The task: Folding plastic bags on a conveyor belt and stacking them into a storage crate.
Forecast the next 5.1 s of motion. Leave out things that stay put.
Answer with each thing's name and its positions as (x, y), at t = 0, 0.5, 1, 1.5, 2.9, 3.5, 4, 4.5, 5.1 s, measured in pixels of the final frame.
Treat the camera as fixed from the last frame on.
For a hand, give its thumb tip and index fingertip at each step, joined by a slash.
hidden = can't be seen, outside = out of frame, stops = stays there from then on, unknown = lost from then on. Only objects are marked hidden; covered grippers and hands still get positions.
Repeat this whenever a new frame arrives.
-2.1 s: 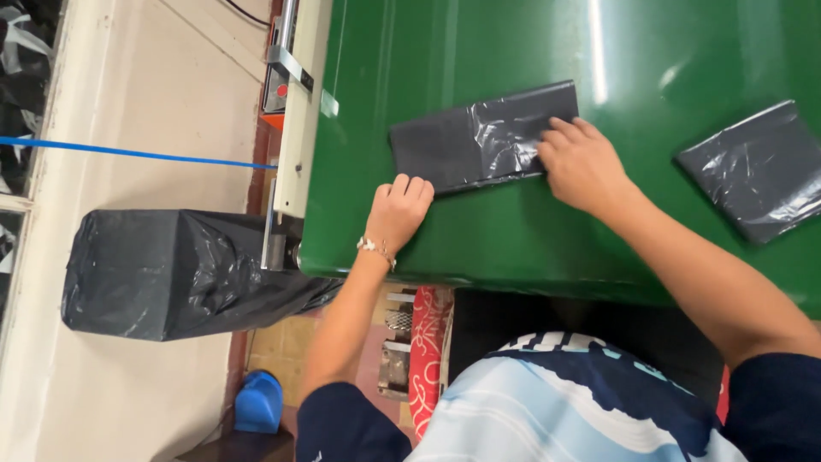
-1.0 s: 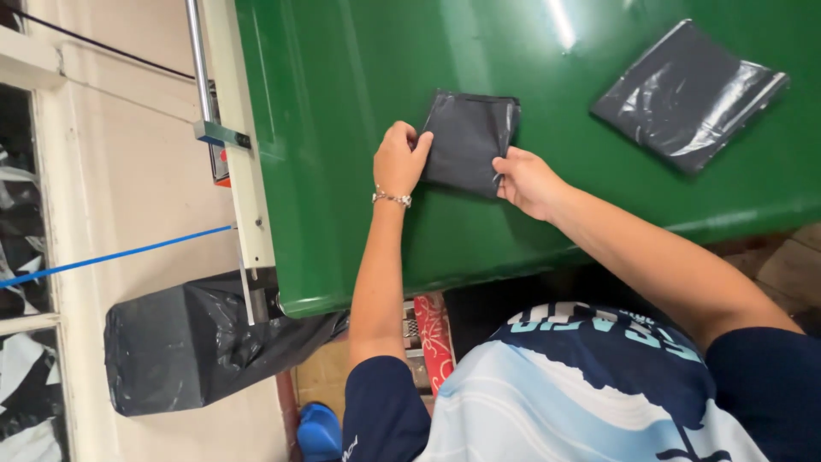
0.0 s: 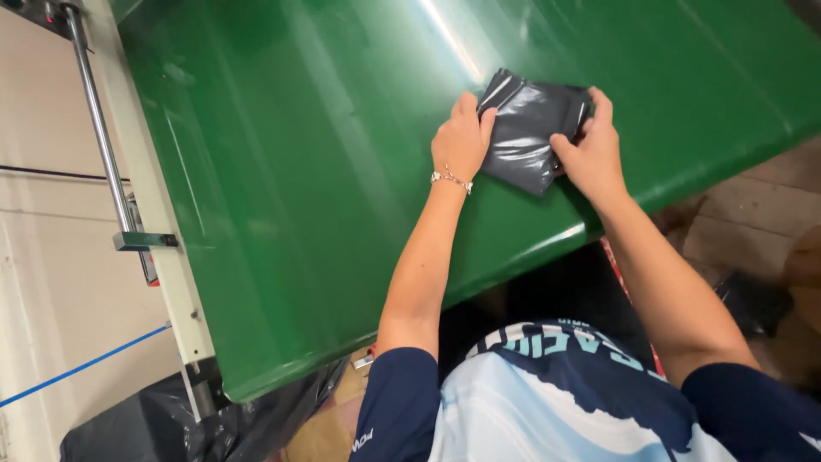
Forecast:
black plastic bag: (532, 132) (536, 129) (724, 222) outside hidden hidden hidden hidden hidden
black plastic bag: hidden hidden hidden hidden hidden hidden outside outside (500, 46)
left hand: (495, 107)/(473, 108) (508, 108)/(491, 96) (671, 264)/(664, 231) (616, 313)/(623, 304) (595, 304)/(598, 298) (517, 286)/(519, 277) (460, 285)/(461, 276) (446, 267)/(445, 256) (540, 245)/(529, 189)
right hand: (558, 132)/(591, 82) (550, 132)/(599, 65) (793, 231)/(809, 214) outside outside unknown

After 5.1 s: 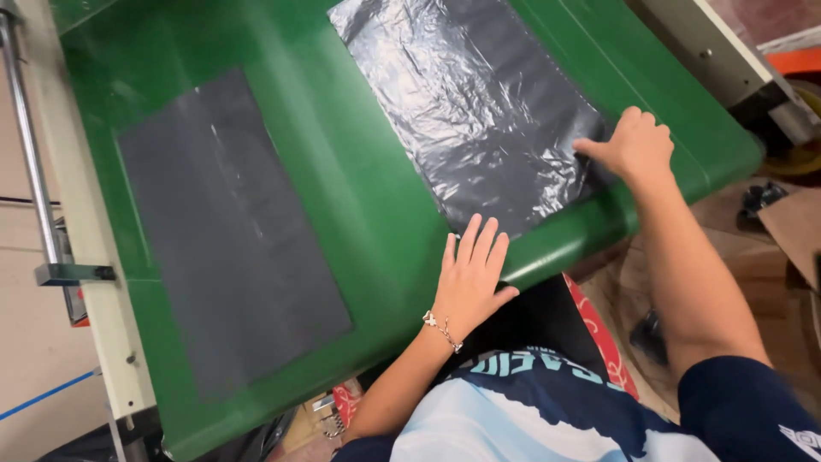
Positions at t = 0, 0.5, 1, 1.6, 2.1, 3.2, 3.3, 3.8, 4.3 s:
black plastic bag: (475, 109) (485, 125) (498, 131) (515, 160) (507, 153) (509, 147) (502, 162) (512, 163) (505, 170)
left hand: (512, 290)/(503, 239) (530, 284)/(500, 232) (531, 272)/(494, 234) (458, 302)/(460, 282) (406, 103)/(379, 122) (403, 120)/(455, 126) (381, 139)/(433, 133) (459, 167)/(439, 138) (463, 237)/(448, 191)
right hand: (573, 142)/(630, 125) (600, 137)/(618, 140) (587, 119)/(591, 113) (646, 204)/(624, 182) (583, 102)/(584, 102) (547, 81)/(551, 75) (579, 134)/(574, 134) (543, 180)/(540, 153) (551, 157)/(571, 106)

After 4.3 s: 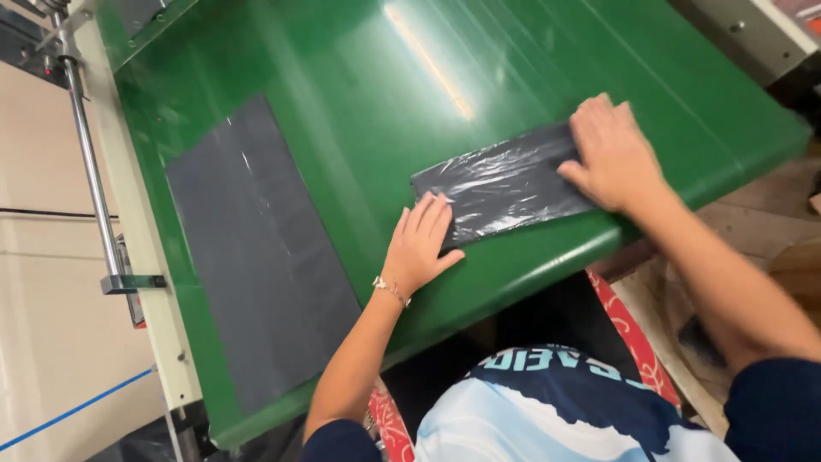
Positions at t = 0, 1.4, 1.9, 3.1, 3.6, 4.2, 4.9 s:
black plastic bag: (507, 184) (537, 172) stops
black plastic bag: (260, 250) (278, 272) (291, 275) (289, 248) (328, 256) (343, 214) (340, 215)
left hand: (466, 253)/(449, 207) (388, 322)/(352, 289) (352, 348)/(326, 329) (255, 385)/(251, 371) (265, 385)/(263, 378) (217, 236)/(216, 239) (216, 246)/(254, 242)
right hand: (557, 166)/(575, 112) (420, 297)/(407, 271) (338, 309)/(325, 296) (319, 294)/(308, 308) (429, 283)/(416, 274) (316, 153)/(322, 139) (291, 157)/(279, 144)

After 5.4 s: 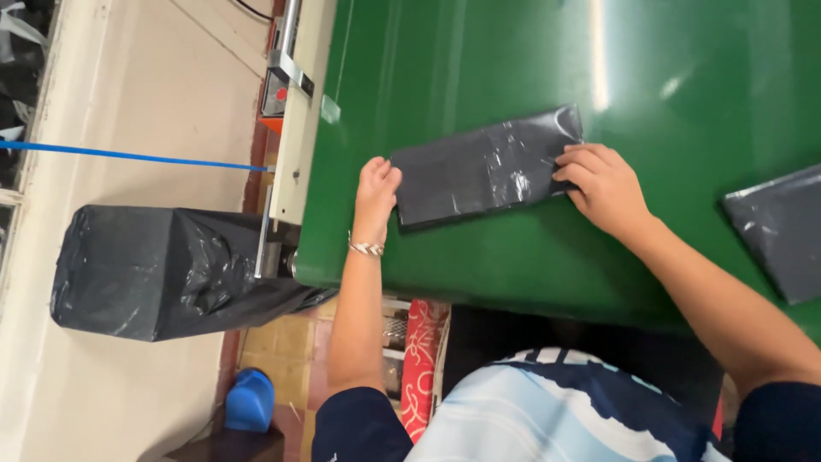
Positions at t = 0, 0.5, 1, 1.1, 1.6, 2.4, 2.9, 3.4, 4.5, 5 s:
black plastic bag: (485, 168) (509, 172) (533, 171) (535, 170) (665, 208) outside outside outside hidden hidden
left hand: (397, 169)/(380, 159) (457, 245)/(450, 247) (492, 146)/(483, 156) (503, 154)/(481, 161) (638, 192)/(629, 178) (806, 194)/(772, 168) outside outside outside outside
right hand: (564, 177)/(560, 180) (500, 243)/(477, 207) (559, 186)/(551, 186) (561, 183)/(552, 183) (670, 221)/(731, 188) outside outside outside outside outside

